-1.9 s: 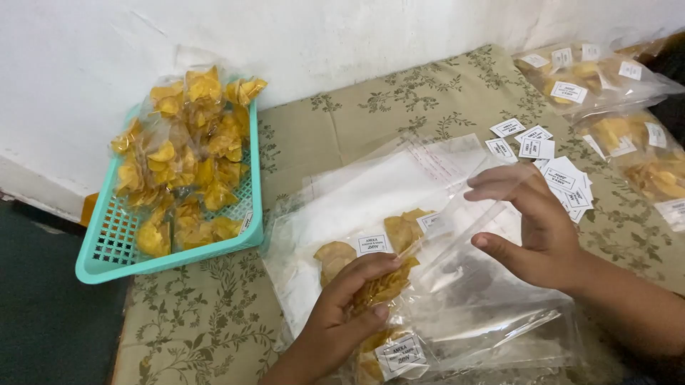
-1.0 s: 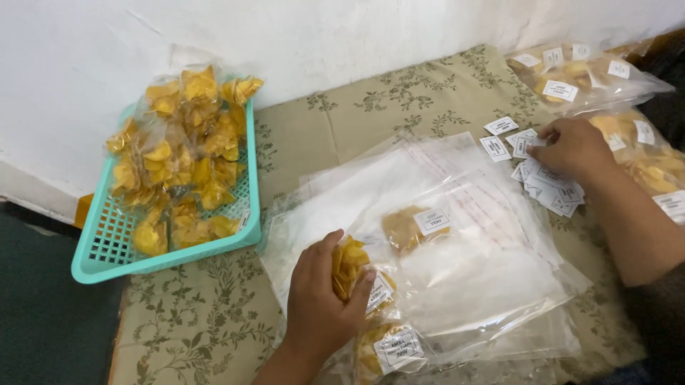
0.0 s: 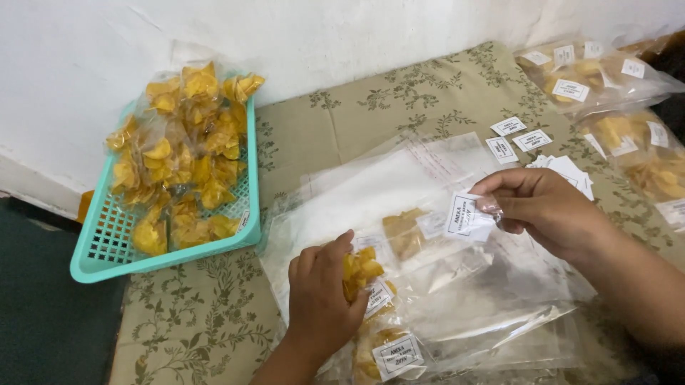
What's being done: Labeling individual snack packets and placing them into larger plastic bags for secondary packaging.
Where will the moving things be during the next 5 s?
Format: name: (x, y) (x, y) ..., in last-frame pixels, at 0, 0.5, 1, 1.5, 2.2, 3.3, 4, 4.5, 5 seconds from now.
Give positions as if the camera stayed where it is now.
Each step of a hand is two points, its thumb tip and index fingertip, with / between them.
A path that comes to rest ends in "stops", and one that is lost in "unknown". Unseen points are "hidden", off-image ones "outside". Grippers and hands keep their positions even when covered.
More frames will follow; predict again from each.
small clear packet of yellow chips: (375, 262) (375, 266) (379, 270) (378, 273) (378, 269) (421, 320) (410, 333) (426, 319) (537, 144)
white printed paper label: (468, 217) (449, 228) (422, 251) (406, 256) (395, 257) (431, 328) (419, 335) (436, 313) (560, 137)
left hand: (363, 292)/(351, 236) (362, 293)/(350, 236) (371, 301)/(358, 241) (378, 303)/(365, 243) (380, 303)/(366, 241) (416, 324)/(423, 310) (423, 336)/(435, 328) (434, 344)/(434, 316) (396, 306)/(397, 288)
right hand: (482, 208)/(474, 199) (517, 176)/(451, 198) (504, 255)/(443, 223) (516, 274)/(442, 257) (467, 246)/(455, 247) (474, 318)/(465, 310) (437, 343)/(419, 308) (455, 324)/(428, 273) (573, 129)/(572, 125)

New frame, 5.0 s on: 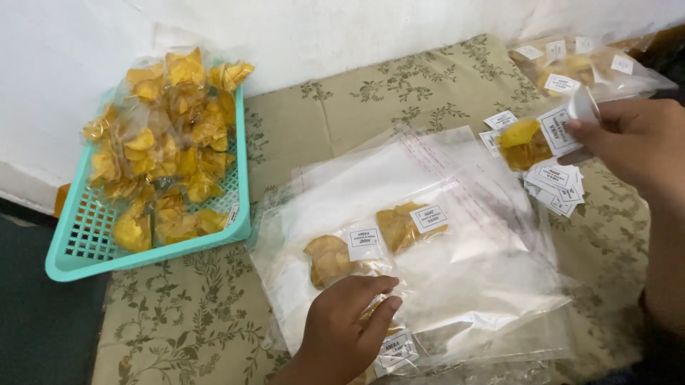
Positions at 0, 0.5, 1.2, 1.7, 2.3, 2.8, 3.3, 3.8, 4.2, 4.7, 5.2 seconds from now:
small clear packet of yellow chips: (538, 137) (529, 211) (503, 222) (512, 240) (546, 198) (478, 257) (445, 272) (431, 259) stops
white printed paper label: (560, 129) (534, 184) (517, 201) (528, 219) (566, 175) (482, 231) (468, 260) (453, 251) stops
left hand: (395, 301)/(395, 283) (374, 278)/(370, 260) (376, 283)/(365, 251) (377, 284)/(364, 251) (377, 284)/(366, 254) (379, 284)/(366, 252) (380, 282)/(367, 251) (411, 325)/(397, 267) (429, 364)/(420, 281) outside outside
right hand: (570, 123)/(568, 119) (538, 185)/(524, 195) (531, 194)/(505, 201) (541, 217)/(501, 216) (574, 162)/(543, 165) (502, 262)/(466, 232) (479, 243)/(459, 249) (501, 189)/(483, 188) (573, 110)/(569, 121) (531, 70)/(539, 70) (579, 45)/(572, 37)

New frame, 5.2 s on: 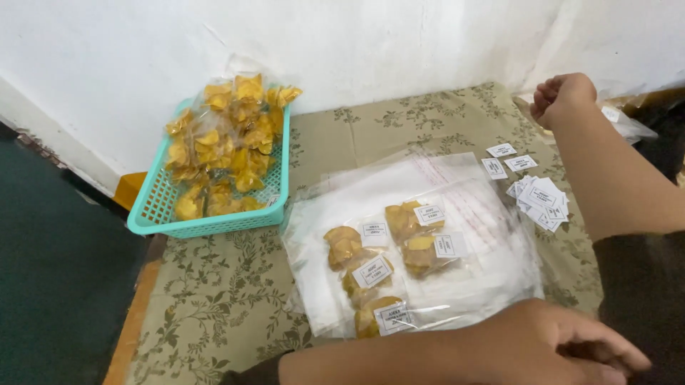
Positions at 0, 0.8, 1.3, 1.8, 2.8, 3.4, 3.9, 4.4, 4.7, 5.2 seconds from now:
small clear packet of yellow chips: (281, 96) (285, 92) (301, 70) (401, 227) (409, 272) (378, 256) (384, 271) (392, 271) (395, 263) (395, 273)
white printed paper label: (520, 163) (520, 163) (520, 163) (520, 163) (520, 163) (522, 161) (530, 145) (486, 191) (468, 212) (427, 260)
left hand: (620, 376)/(647, 361) (298, 101)/(269, 76) (284, 75)/(288, 103) (365, 247)/(362, 228) (390, 276)/(398, 270) (377, 268)/(386, 244) (387, 280)/(389, 256) (399, 283)/(397, 267) (400, 281)/(397, 264) (401, 286)/(392, 261)
right hand: (557, 89)/(551, 83) (550, 144)/(546, 150) (546, 147)/(539, 151) (459, 208)/(445, 209) (494, 186)/(484, 189) (519, 164)/(533, 155) (520, 157)/(534, 143) (490, 194)/(488, 203) (506, 198)/(460, 225) (469, 271)/(442, 246)

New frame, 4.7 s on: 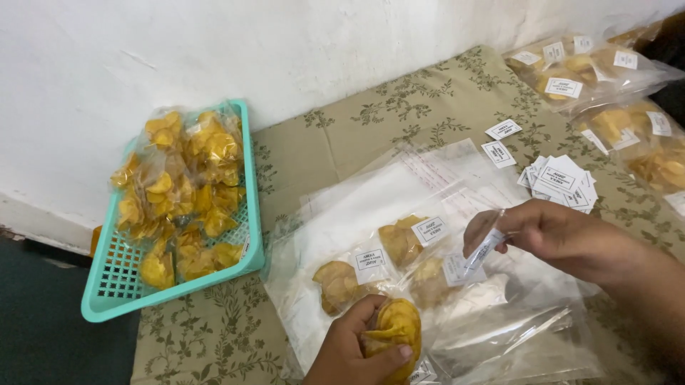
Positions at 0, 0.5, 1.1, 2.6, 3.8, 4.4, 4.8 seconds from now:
small clear packet of yellow chips: (400, 324) (403, 324) (410, 326) (399, 342) (454, 335) (519, 211) (512, 288)
white printed paper label: (483, 250) (440, 299) (427, 315) (394, 343) (459, 329) (532, 202) (518, 278)
left hand: (411, 344)/(404, 309) (414, 346)/(398, 307) (414, 342)/(409, 311) (373, 309)/(380, 295) (420, 345)/(408, 308) (403, 332)/(389, 292) (422, 348)/(392, 276)
right hand: (533, 236)/(474, 260) (495, 312)/(455, 275) (456, 298)/(455, 308) (483, 242)/(470, 248) (470, 302)/(450, 295) (545, 188)/(529, 187) (527, 261)/(504, 264)

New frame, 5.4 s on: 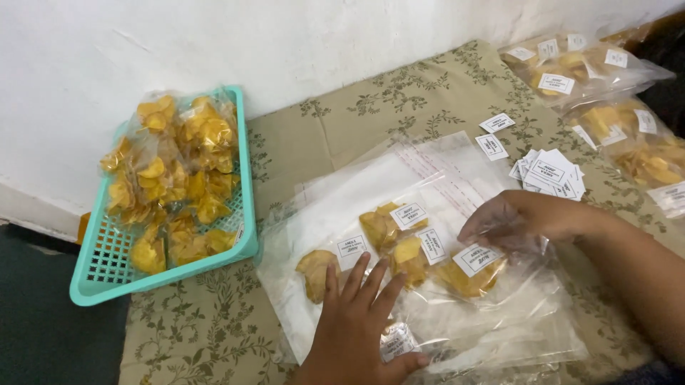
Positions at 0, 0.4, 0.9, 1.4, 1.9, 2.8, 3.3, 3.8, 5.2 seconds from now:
small clear packet of yellow chips: (415, 257) (415, 257) (415, 257) (415, 257) (415, 257) (415, 257) (415, 257) (415, 257) (404, 218)
small clear packet of yellow chips: (473, 269) (473, 285) (469, 294) (454, 301) (444, 315) (453, 324) (449, 321) (449, 321) (434, 230)
white printed paper label: (432, 245) (432, 245) (432, 245) (432, 245) (432, 245) (432, 245) (432, 245) (432, 245) (428, 200)
white printed paper label: (477, 258) (477, 276) (474, 285) (462, 295) (447, 309) (451, 314) (449, 314) (449, 314) (435, 227)
large clear plastic bag with labeled packets: (433, 276) (435, 277) (436, 277) (439, 276) (440, 276) (439, 275) (440, 279) (437, 280) (403, 207)
left hand: (429, 364)/(403, 275) (422, 369)/(412, 278) (412, 376)/(413, 287) (415, 379)/(414, 283) outside/(426, 292) (418, 338)/(438, 300) (413, 348)/(437, 302) (410, 350)/(439, 304) (363, 129)/(355, 143)
right hand: (488, 241)/(466, 242) (503, 277)/(466, 263) (481, 273)/(456, 272) (483, 295)/(461, 277) (483, 289)/(452, 288) (488, 312)/(477, 295) (494, 262)/(476, 254) (507, 239)/(488, 240) (540, 125)/(492, 152)

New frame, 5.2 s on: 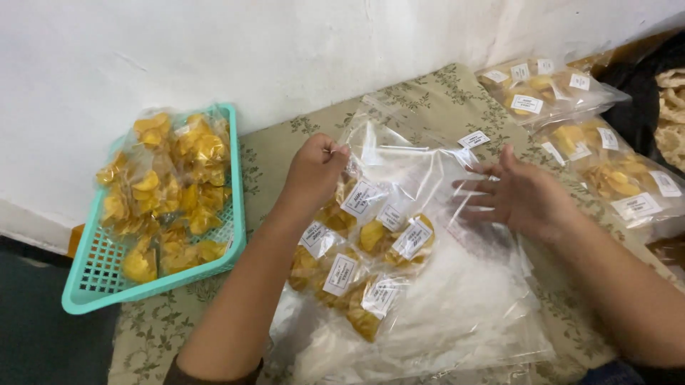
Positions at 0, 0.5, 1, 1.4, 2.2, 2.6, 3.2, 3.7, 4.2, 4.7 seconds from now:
small clear packet of yellow chips: (380, 230) (353, 195) (361, 267) (336, 300) stops
small clear packet of yellow chips: (411, 242) (392, 194) (397, 266) (370, 302) stops
white printed paper label: (392, 213) (357, 177) hidden hidden hidden hidden hidden hidden hidden hidden
white printed paper label: (412, 238) (391, 190) hidden hidden hidden hidden hidden hidden hidden hidden
large clear plastic bag with labeled packets: (380, 219) (353, 181) (359, 267) (373, 287) (380, 283) (366, 282) (360, 284) (352, 273) (350, 269) (354, 259)
left hand: (344, 147)/(338, 160) (285, 120)/(285, 124) (301, 286)/(310, 275) (308, 377)/(329, 363) (322, 333)/(330, 360) (320, 332)/(307, 313) (307, 325)/(290, 311) (281, 311)/(267, 298) (280, 308)/(271, 299) (276, 300)/(270, 292)
right hand: (504, 145)/(465, 169) (410, 143)/(413, 136) (435, 267)/(428, 265) (458, 337)/(433, 321) (446, 284)/(453, 257) (410, 348)/(400, 294) (378, 348)/(349, 282) (374, 359)/(345, 281) (414, 319)/(374, 254) (378, 300)/(342, 266)

